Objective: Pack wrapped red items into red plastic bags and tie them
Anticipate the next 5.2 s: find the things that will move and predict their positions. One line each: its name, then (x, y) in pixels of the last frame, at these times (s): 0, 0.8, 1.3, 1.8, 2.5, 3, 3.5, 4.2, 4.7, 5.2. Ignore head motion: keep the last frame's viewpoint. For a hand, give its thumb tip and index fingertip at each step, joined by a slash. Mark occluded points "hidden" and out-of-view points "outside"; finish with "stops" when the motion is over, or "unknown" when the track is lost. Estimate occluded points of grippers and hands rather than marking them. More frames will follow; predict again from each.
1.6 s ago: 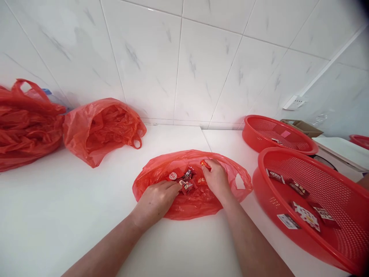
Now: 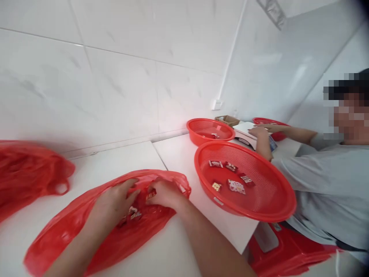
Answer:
red plastic bag with wrapped candies: (110, 219) (138, 189) (138, 189) (135, 191) (134, 199) (135, 201) (134, 206) (131, 214) (131, 214) (140, 206)
red and gold wrapped candy: (151, 194) (139, 183) (146, 181) (145, 182) (143, 177) (136, 181) (133, 190) (134, 199) (112, 222) (112, 222)
right hand: (148, 204)/(153, 199) (136, 189)/(139, 186) (136, 190)/(141, 188) (139, 189)/(146, 190) (146, 182)/(144, 181) (144, 186)/(143, 185) (140, 190)/(139, 190) (147, 192)/(139, 190) (134, 194)/(131, 180) (158, 199)/(146, 199)

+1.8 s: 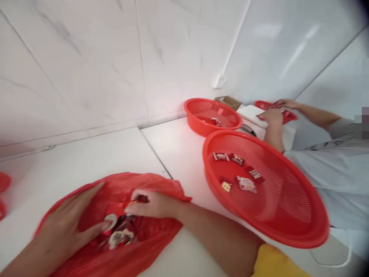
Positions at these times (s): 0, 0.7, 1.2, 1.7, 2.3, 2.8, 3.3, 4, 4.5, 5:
red plastic bag with wrapped candies: (115, 223) (115, 233) (118, 233) (118, 243) (111, 274) (111, 274) (128, 234) (114, 247) (109, 256) (110, 252)
red and gold wrapped candy: (133, 205) (127, 196) (115, 208) (112, 225) (111, 264) outside outside outside outside (86, 275)
left hand: (105, 214)/(101, 182) (96, 249)/(99, 229) outside/(95, 269) outside outside outside (89, 264)/(106, 225) (65, 263)/(65, 229) outside outside/(99, 262)
right hand: (123, 213)/(134, 208) (133, 196)/(131, 193) (131, 204)/(130, 202) (126, 210)/(124, 208) (136, 219)/(123, 217) (112, 234)/(105, 206) (154, 217)/(135, 220) (135, 233)/(125, 220) (106, 266)/(99, 252) (124, 227)/(137, 214)

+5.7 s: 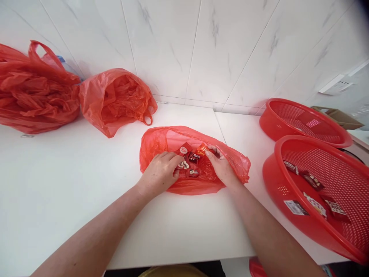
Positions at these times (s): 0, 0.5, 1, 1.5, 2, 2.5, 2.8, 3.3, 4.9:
left hand: (172, 167)/(182, 164) (173, 172)/(180, 173) (169, 165)/(178, 166) (169, 166)/(177, 167) (171, 167)/(181, 169) (180, 148)/(178, 152) (180, 148)/(179, 151) (183, 159)/(186, 152) (158, 168)/(159, 158)

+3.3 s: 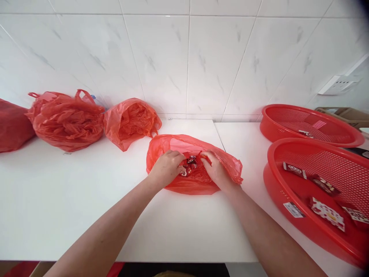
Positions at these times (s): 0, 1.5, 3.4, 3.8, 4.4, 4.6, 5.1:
red plastic bag with wrapped candies: (193, 165) (190, 167) (183, 160) (184, 145) (174, 149) (178, 154) (172, 155)
left hand: (182, 166)/(186, 160) (162, 175)/(162, 166) (173, 151)/(170, 146) (161, 141)/(159, 141) (147, 142)/(148, 140) (152, 148)/(149, 141) (141, 144)/(144, 143)
right hand: (203, 159)/(198, 156) (196, 167)/(189, 164) (200, 143)/(199, 138) (211, 136)/(206, 136) (196, 150)/(194, 142) (201, 147)/(202, 140) (197, 143)/(193, 141)

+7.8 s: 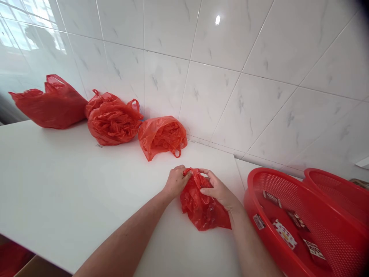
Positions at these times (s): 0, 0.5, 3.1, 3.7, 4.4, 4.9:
red plastic bag with wrapped candies: (203, 202) (204, 201) outside hidden hidden hidden
open red bag of spare bags: (162, 137) (162, 137) (162, 137) (162, 137) (182, 156) (176, 144)
left hand: (191, 170)/(189, 180) (198, 180)/(193, 186) outside (170, 155)/(172, 146) (195, 183)/(199, 174) (176, 150)/(171, 146)
right hand: (201, 189)/(198, 171) (206, 182)/(203, 174) (200, 185)/(198, 183) (198, 185)/(194, 183) (202, 177)/(203, 167) (220, 176)/(220, 177)

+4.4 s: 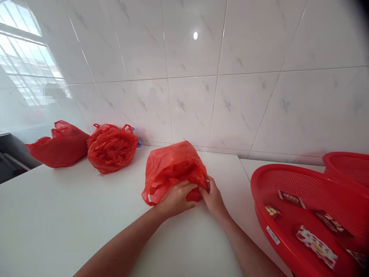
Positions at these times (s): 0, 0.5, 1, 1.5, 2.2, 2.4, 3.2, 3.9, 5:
open red bag of spare bags: (175, 172) (173, 158) (152, 159) (150, 157) stops
empty red plastic bag: hidden (199, 189) (210, 184) (202, 188) (200, 191) (207, 204) (204, 202) (204, 210) (206, 208)
left hand: (194, 198)/(198, 187) (172, 165)/(169, 161) (158, 165)/(153, 160) (176, 187)/(180, 182) (175, 184)/(175, 186) (184, 189)/(180, 191) (193, 213)/(195, 195) unknown
right hand: (201, 190)/(201, 178) (219, 185)/(220, 187) (225, 175)/(224, 180) (225, 180)/(226, 188) (196, 212)/(194, 215) (203, 198)/(198, 196) (219, 196)/(220, 200) (214, 204)/(221, 194) (201, 212)/(200, 201)

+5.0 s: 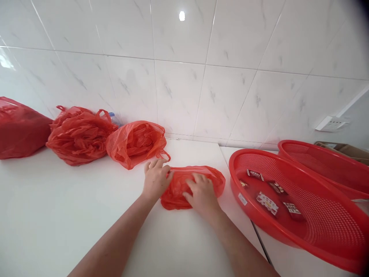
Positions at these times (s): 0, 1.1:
large red perforated basket: (297, 204) (308, 218)
left hand: (170, 172)/(171, 176) (166, 169)/(165, 170)
right hand: (187, 190)/(186, 181) (278, 276)/(274, 251)

